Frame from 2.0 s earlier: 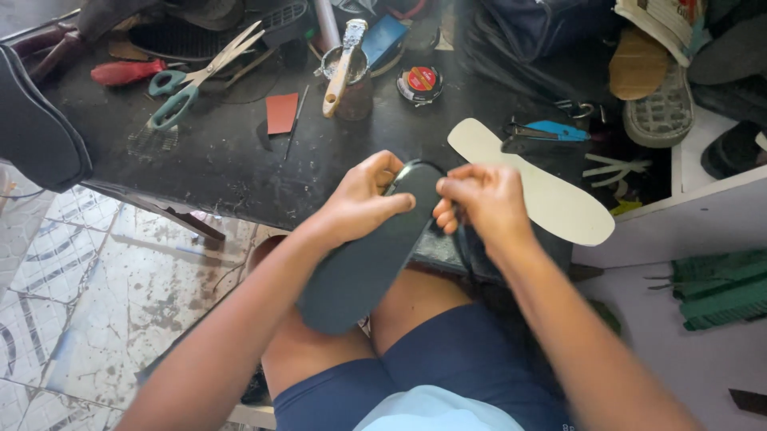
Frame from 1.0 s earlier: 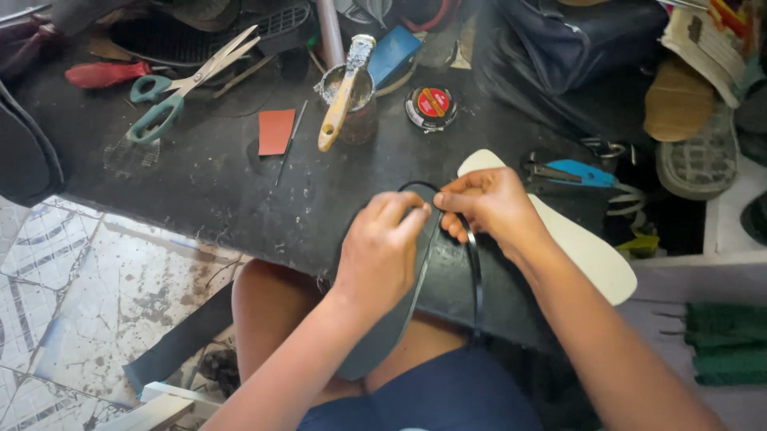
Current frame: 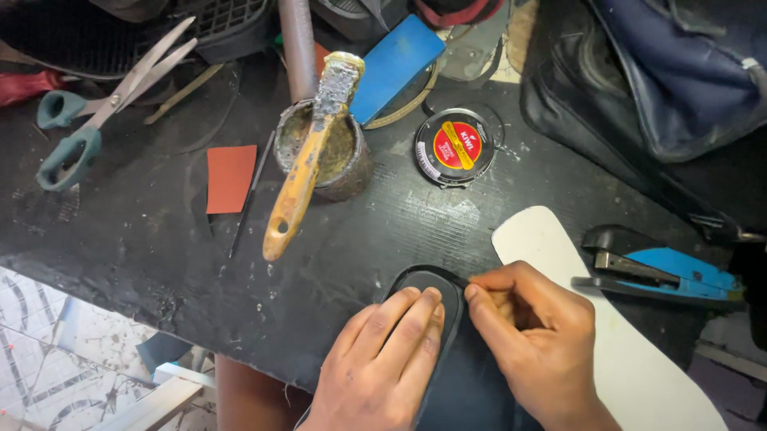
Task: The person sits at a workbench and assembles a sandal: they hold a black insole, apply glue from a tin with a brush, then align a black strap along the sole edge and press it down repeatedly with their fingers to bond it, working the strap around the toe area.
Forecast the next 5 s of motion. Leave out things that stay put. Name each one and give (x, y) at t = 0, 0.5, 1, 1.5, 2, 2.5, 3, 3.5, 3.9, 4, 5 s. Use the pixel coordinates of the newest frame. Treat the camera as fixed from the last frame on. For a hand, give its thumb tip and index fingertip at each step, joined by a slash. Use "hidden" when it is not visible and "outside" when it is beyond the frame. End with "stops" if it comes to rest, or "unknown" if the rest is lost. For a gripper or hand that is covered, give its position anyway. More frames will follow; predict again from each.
black sandal sole: (405, 365) (403, 363) (404, 365) (399, 390) (379, 424) outside (369, 426) outside stops
thin black strap: (470, 291) (458, 293) (457, 296) (457, 301) (462, 314) (469, 328) (469, 326) (462, 343) (444, 370) stops
left hand: (431, 340)/(432, 309) (442, 355)/(429, 305) (440, 348)/(431, 305) (442, 346)/(437, 307) (425, 369)/(442, 324) (425, 369)/(447, 347) (417, 374)/(447, 346) (421, 383)/(446, 358) (414, 382)/(436, 359) (412, 382)/(434, 359) (435, 419)/(437, 358)
right hand: (473, 292)/(478, 293) (471, 298)/(463, 276) (465, 300)/(466, 291) (462, 310)/(468, 306) (464, 332)/(457, 328) (481, 332)/(470, 325) (472, 337)/(464, 331) (454, 356)/(450, 354) (434, 390)/(430, 385) (430, 397)/(426, 387) (467, 399)/(445, 383)

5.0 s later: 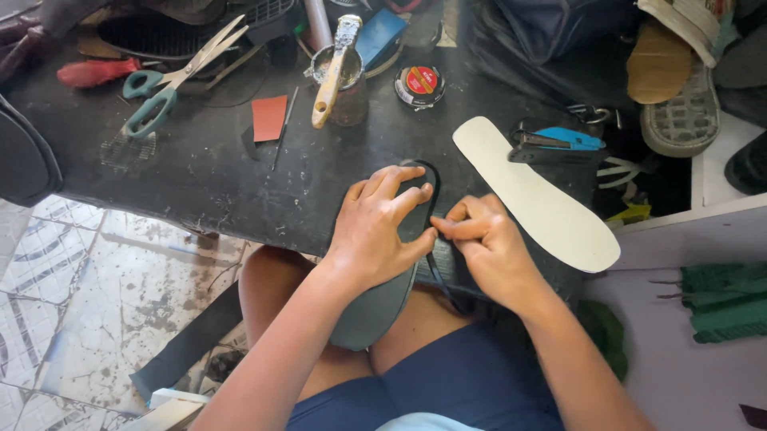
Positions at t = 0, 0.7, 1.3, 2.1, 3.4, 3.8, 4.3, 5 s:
black sandal sole: (383, 257) (380, 256) (383, 255) (384, 257) (399, 228) stops
thin black strap: (431, 219) (431, 198) (434, 196) (434, 223) (438, 214) (439, 203) (431, 188) (423, 185)
left hand: (430, 233)/(426, 192) (426, 226)/(422, 192) (426, 225)/(425, 190) (430, 225)/(427, 191) (426, 177)/(407, 153) (407, 175)/(404, 153) (410, 184)/(404, 149) (404, 180)/(403, 147)
right hand: (448, 233)/(433, 227) (438, 180)/(447, 203) (438, 178)/(443, 203) (457, 226)/(455, 234) (455, 207)/(459, 203) (447, 193)/(452, 196) (434, 181)/(432, 171) (429, 193)/(425, 172)

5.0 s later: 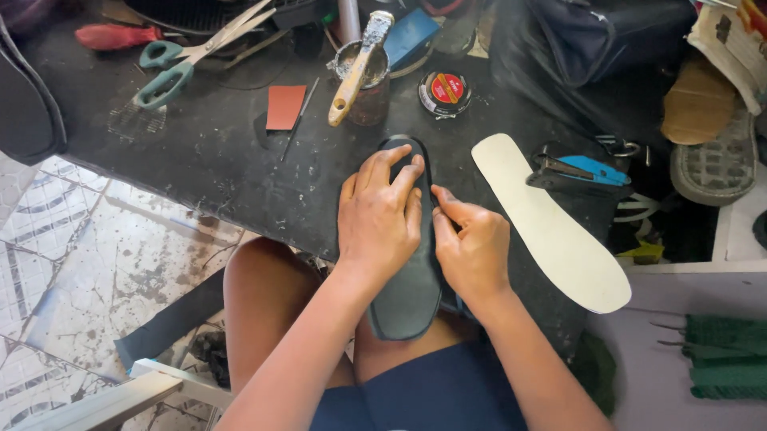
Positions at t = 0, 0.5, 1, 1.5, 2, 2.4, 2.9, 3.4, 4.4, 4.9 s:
thin black strap: (433, 201) (432, 215) (433, 223) (435, 224) (434, 217) (432, 217) (430, 209) (432, 208) (437, 248) (436, 252)
left hand: (414, 194)/(417, 160) (410, 198)/(425, 178) (406, 201)/(428, 177) (412, 198)/(426, 185) (414, 198)/(426, 183) (413, 196)/(423, 167) (411, 191)/(413, 173) (412, 190)/(414, 170) (412, 198)/(423, 180) (415, 234)/(416, 196)
right hand: (438, 211)/(436, 188) (435, 240)/(432, 214) (437, 258)/(435, 232) (448, 221)/(446, 224) (432, 208)/(445, 227) (433, 210)/(441, 232) (426, 161)/(430, 176) (425, 151)/(432, 154) (449, 276)/(459, 271) (445, 280)/(453, 269)

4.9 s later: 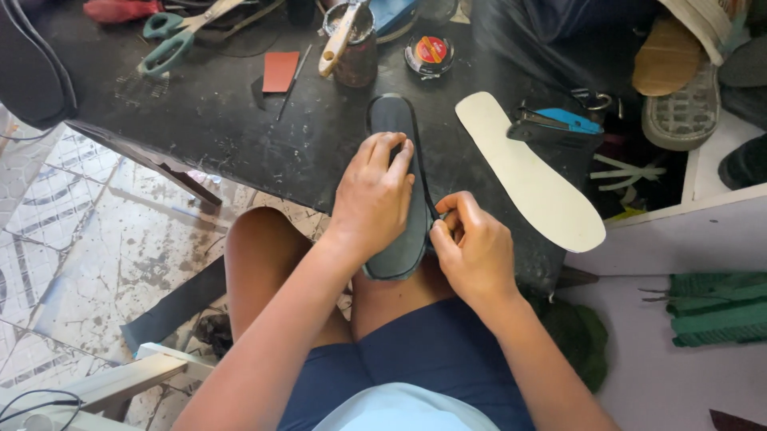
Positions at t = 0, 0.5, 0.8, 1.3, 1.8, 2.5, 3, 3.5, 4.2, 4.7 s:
black sandal sole: (394, 189) (395, 188) (412, 172) (418, 167) (422, 167) (414, 164) (414, 160) (417, 155) (413, 151) (411, 150)
thin black strap: (428, 198) (431, 202) (458, 176) (463, 173) (461, 175) (457, 172) (458, 168) (455, 161) (452, 162) (454, 169)
left hand: (407, 179)/(407, 142) (410, 177)/(407, 144) (425, 152)/(427, 132) (438, 186)/(446, 167) (463, 248)/(447, 180) (452, 241)/(452, 187) (451, 239)/(459, 191) (456, 234)/(454, 185) stops
right hand: (437, 223)/(444, 214) (421, 246)/(422, 259) (461, 201)/(465, 210) (471, 186)/(475, 201) (468, 190)/(470, 182) (464, 190)/(470, 181) (469, 171)/(468, 176) (458, 159)/(458, 160) (464, 179)/(465, 177) (465, 203)/(464, 199)

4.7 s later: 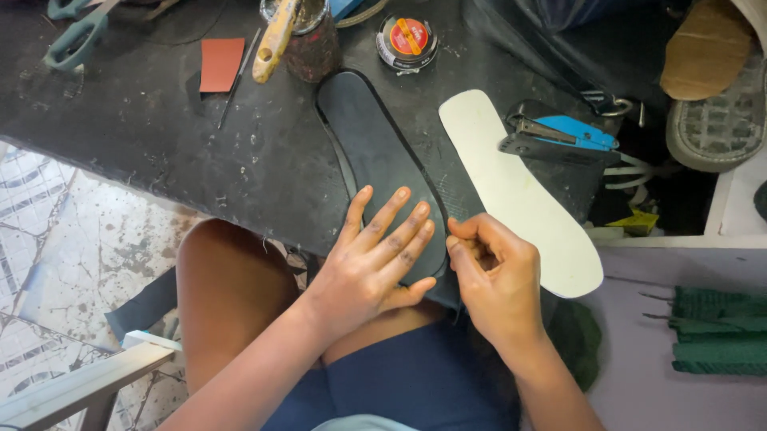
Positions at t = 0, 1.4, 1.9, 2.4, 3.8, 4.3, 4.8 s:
thin black strap: (436, 198) (442, 211) (443, 209) (445, 208) (444, 212) (436, 205) (438, 198)
left hand: (430, 281)/(428, 227) (390, 300)/(407, 256) (390, 299)/(388, 257) (392, 297)/(391, 242) (401, 294)/(392, 229) (404, 297)/(353, 192) (403, 296)/(348, 186)
right hand: (448, 241)/(448, 235) (457, 240)/(450, 228) (442, 242)/(452, 236) (445, 243)/(454, 256) (452, 240)/(462, 244) (415, 301)/(402, 249) (416, 285)/(401, 241)

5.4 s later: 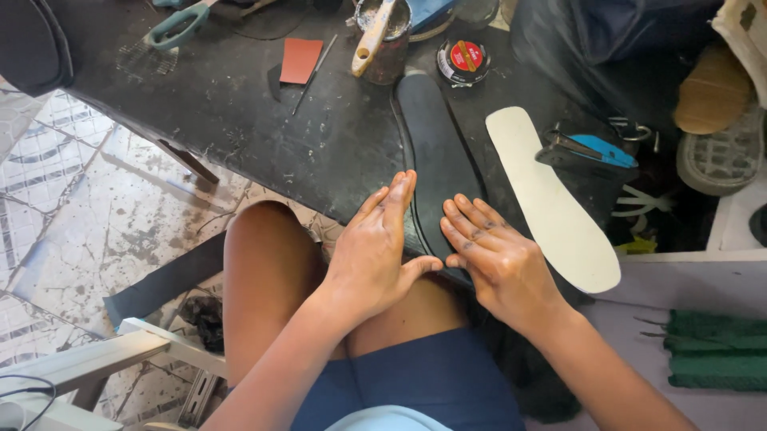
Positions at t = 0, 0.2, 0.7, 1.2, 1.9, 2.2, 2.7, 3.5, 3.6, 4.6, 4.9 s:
thin black strap: (482, 187) (484, 187) (477, 189) (483, 205) (484, 201) (479, 181) (479, 171) (468, 140) (468, 141) (453, 149) (454, 150)
left hand: (439, 267)/(404, 173) (438, 265)/(402, 178) (440, 233)/(464, 184) (436, 267)/(465, 188) (440, 258)/(465, 185) (439, 255)/(460, 182) (441, 255)/(463, 181) (443, 255)/(456, 180) stops
right hand: (451, 255)/(443, 220) (450, 256)/(445, 218) (447, 259)/(439, 225) (492, 237)/(482, 224) (492, 213)/(493, 222) (483, 186)/(486, 206) (480, 167)/(482, 184) (476, 133)/(478, 151) (468, 139)/(472, 157) (457, 142)/(450, 120) (458, 142)/(449, 124)

